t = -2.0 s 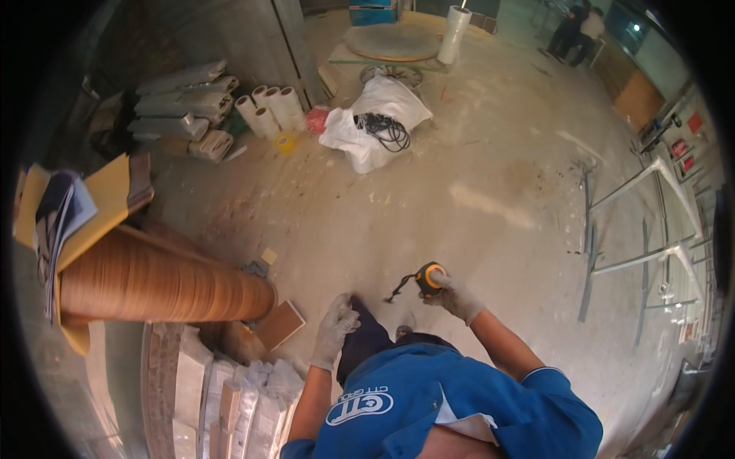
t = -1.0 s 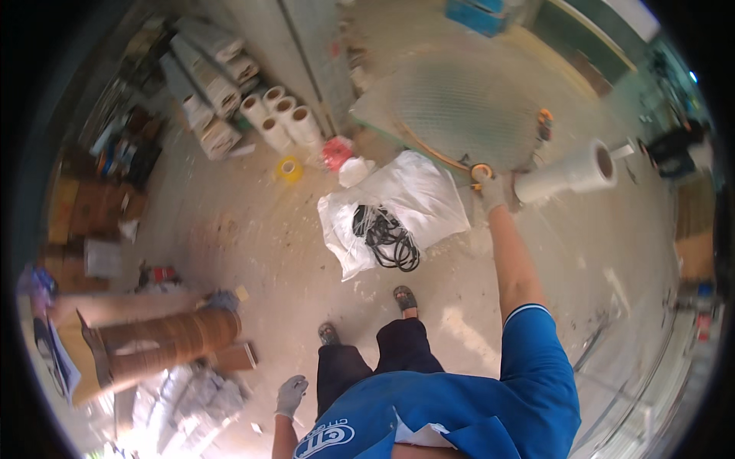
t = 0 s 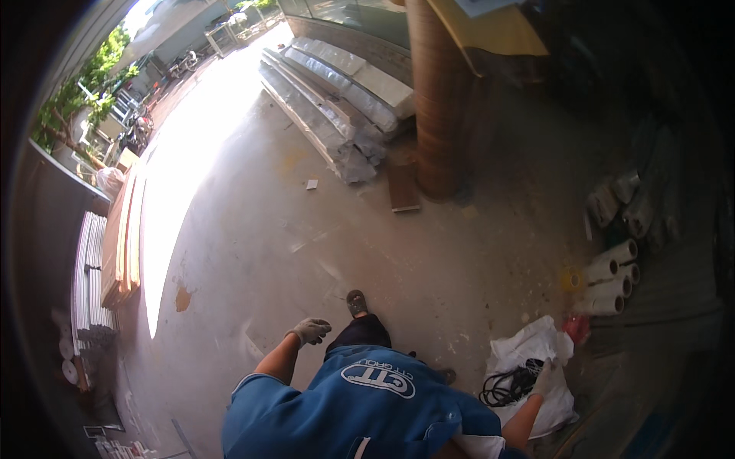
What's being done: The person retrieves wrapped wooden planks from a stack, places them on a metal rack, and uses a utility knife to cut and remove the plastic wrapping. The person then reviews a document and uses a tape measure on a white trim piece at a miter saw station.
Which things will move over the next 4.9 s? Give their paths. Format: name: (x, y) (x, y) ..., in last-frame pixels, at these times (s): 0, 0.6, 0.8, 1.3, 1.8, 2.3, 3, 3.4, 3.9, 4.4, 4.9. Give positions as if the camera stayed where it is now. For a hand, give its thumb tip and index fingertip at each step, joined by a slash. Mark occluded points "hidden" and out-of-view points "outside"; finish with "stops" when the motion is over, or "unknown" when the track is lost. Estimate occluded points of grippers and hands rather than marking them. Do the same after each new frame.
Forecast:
wooden plank with black strip: (333, 94) (333, 94) (333, 94) (333, 94) (325, 97) (320, 92) (316, 83) (312, 143) (242, 375) (175, 416) (152, 454)
left hand: (331, 327)/(329, 327) (283, 243)/(288, 246) (283, 216)/(286, 220) (284, 131)/(289, 137) (315, 88)/(319, 94) (304, 76)/(311, 79) (285, 72)/(305, 75) (255, 127)/(274, 129) (188, 353)/(194, 368) (152, 418)/(156, 416) outside
right hand: (549, 359)/(555, 359) (398, 194)/(406, 189) (379, 148)/(387, 145) (336, 100)/(343, 92) (336, 101)/(348, 96) (322, 88)/(337, 88) (279, 146)/(302, 145) (212, 240)/(214, 265) (168, 295)/(175, 307) (143, 313)/(154, 319) (120, 377)/(127, 380)

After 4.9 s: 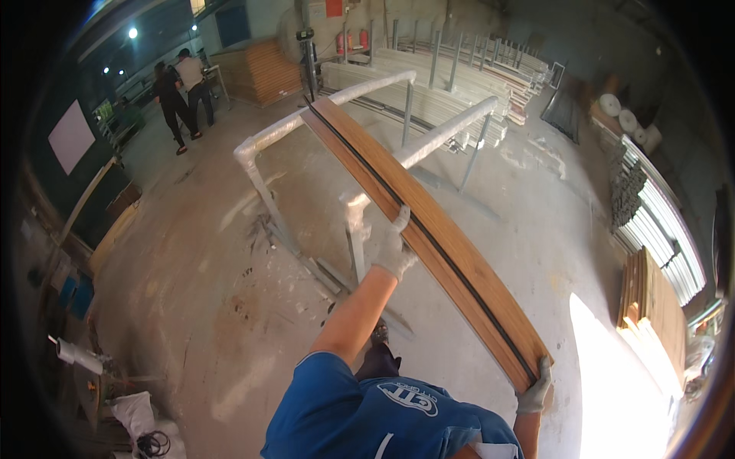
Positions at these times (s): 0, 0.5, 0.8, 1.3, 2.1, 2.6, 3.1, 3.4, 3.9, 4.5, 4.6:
wooden plank with black strip: (423, 224) (375, 120) (374, 115) (381, 120) (373, 153) stops
metal rack with padded top bar: (431, 143) (431, 143) (416, 138) (436, 150) (576, 327) stops
left hand: (404, 213)/(412, 210) (352, 126)/(355, 130) (361, 213)/(353, 197) (402, 228)/(386, 211) (405, 399)/(392, 408) outside outside outside outside unknown
right hand: (548, 356)/(536, 350) (470, 174)/(466, 178) (462, 172)/(455, 179) (459, 172)/(451, 178) (466, 304)/(466, 306) (355, 373)/(358, 370) outside outside unknown

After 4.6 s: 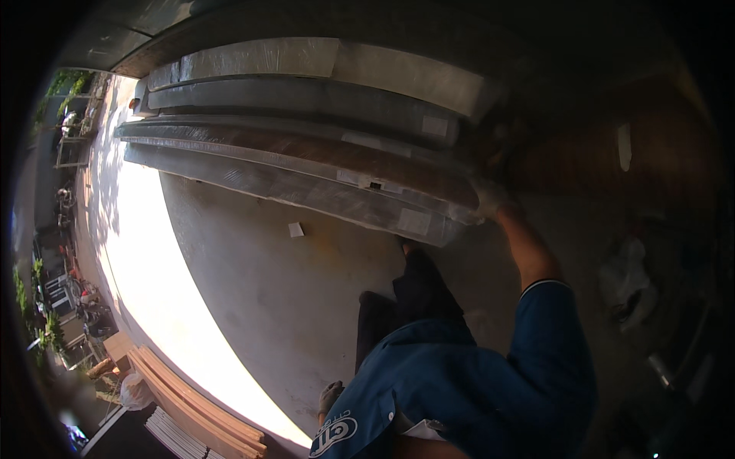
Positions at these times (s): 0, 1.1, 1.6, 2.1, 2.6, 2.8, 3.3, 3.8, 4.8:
long plastic-wrapped plank bundle: (310, 149) (289, 162) (210, 157) (199, 163) (189, 182) (185, 198) (344, 340) (301, 346) (309, 367)
left hand: (338, 378)/(339, 378) (312, 163)/(331, 154) (306, 185)/(326, 180) (246, 196)/(287, 183) (170, 175)/(183, 162) (179, 182)/(194, 169) (238, 194)/(266, 199) (249, 264)/(272, 272) (290, 388)/(302, 396)
right hand: (474, 220)/(468, 172) (484, 234)/(476, 191) (355, 238)/(340, 177) (302, 253)/(295, 200) (307, 286)/(316, 256) (331, 315)/(341, 281) (338, 366)/(361, 350) (242, 333)/(259, 332) (288, 435)/(289, 430)

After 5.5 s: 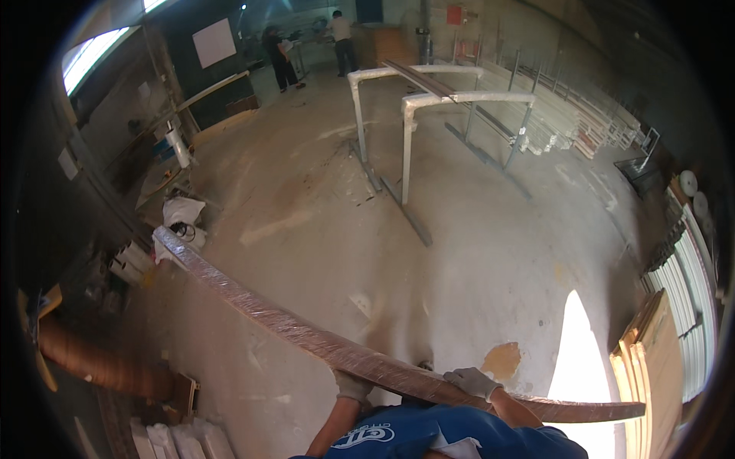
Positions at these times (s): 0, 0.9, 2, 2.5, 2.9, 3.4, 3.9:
long plastic-wrapped plank bundle: (362, 361) (451, 123) (482, 71) (465, 68) (459, 69) (462, 71) (478, 99)
left hand: (358, 361)/(361, 348) (465, 144)/(467, 152) (473, 74)/(483, 77) (455, 74)/(465, 74) (447, 74)/(455, 75) (444, 78)/(451, 81) (453, 79)/(453, 85)
right hand: (447, 379)/(449, 380) (517, 189)/(508, 210) (509, 99)/(513, 105) (490, 86)/(494, 91) (483, 85)/(488, 88) (477, 83)/(482, 84) (532, 103)/(535, 103)

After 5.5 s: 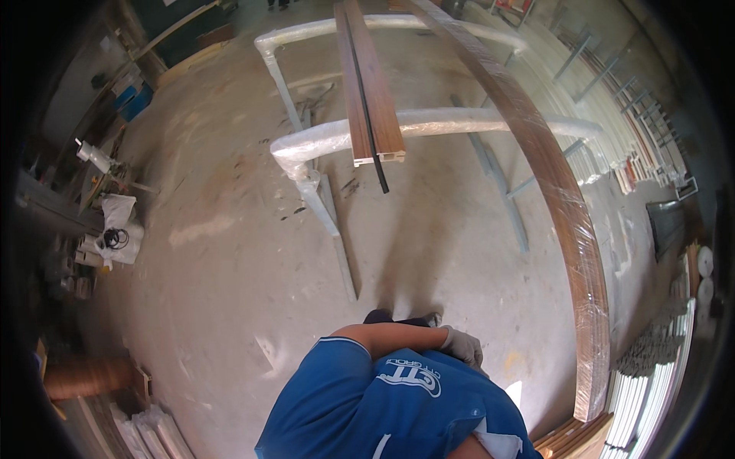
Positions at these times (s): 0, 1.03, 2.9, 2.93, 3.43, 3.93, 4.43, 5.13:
long plastic-wrapped plank bundle: (540, 149) (540, 149) (540, 149) (540, 149) (540, 149) (520, 270) (516, 282) (550, 286)
blue utility knife: hidden (457, 373) (617, 392) (617, 389) (615, 341) (580, 220) (597, 316) (616, 384)
left hand: (473, 377)/(474, 376) (456, 366)/(457, 364) (620, 402)/(619, 382) (621, 399)/(620, 380) (619, 369)/(616, 352) (591, 372)/(579, 358) (586, 363)/(578, 348) (593, 369)/(588, 361)
right hand: (484, 372)/(490, 371) (453, 385)/(454, 387) (623, 401)/(611, 389) (622, 398)/(610, 386) (622, 347)/(613, 340) (583, 228)/(575, 221) (600, 325)/(593, 316) (619, 393)/(613, 386)

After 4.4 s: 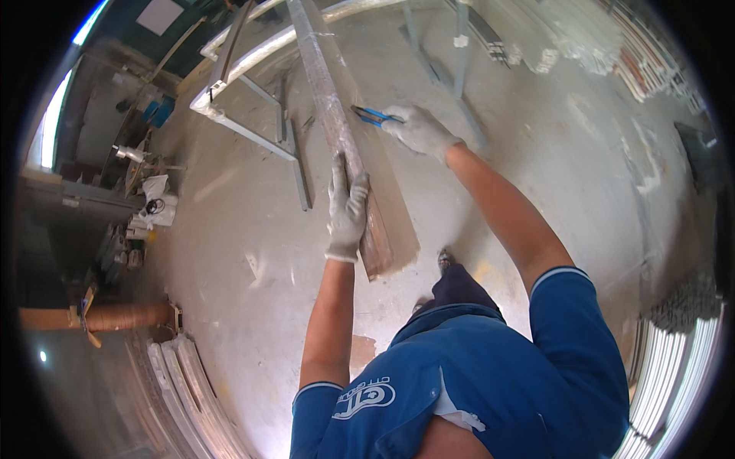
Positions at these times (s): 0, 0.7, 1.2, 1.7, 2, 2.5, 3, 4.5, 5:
long plastic-wrapped plank bundle: (342, 132) (344, 122) (338, 107) (336, 97) (323, 56) (311, 35) (305, 29) (313, 50) (329, 122)
blue utility knife: (374, 116) (516, 255) (506, 144) (417, 117) (361, 101) (323, 22) outside outside outside
left hand: (364, 177)/(338, 154) (404, 197)/(396, 185) (389, 223)/(389, 208) (342, 215)/(304, 215) (373, 127)/(320, 118) (347, 88)/(302, 84) (326, 77)/(300, 73) (334, 105)/(308, 106) (416, 295)/(420, 318)
right hand: (384, 126)/(382, 121) (528, 278)/(520, 265) (532, 158)/(518, 152) (441, 113)/(423, 101) (378, 85)/(362, 85) (333, 13)/(323, 14) outside outside outside

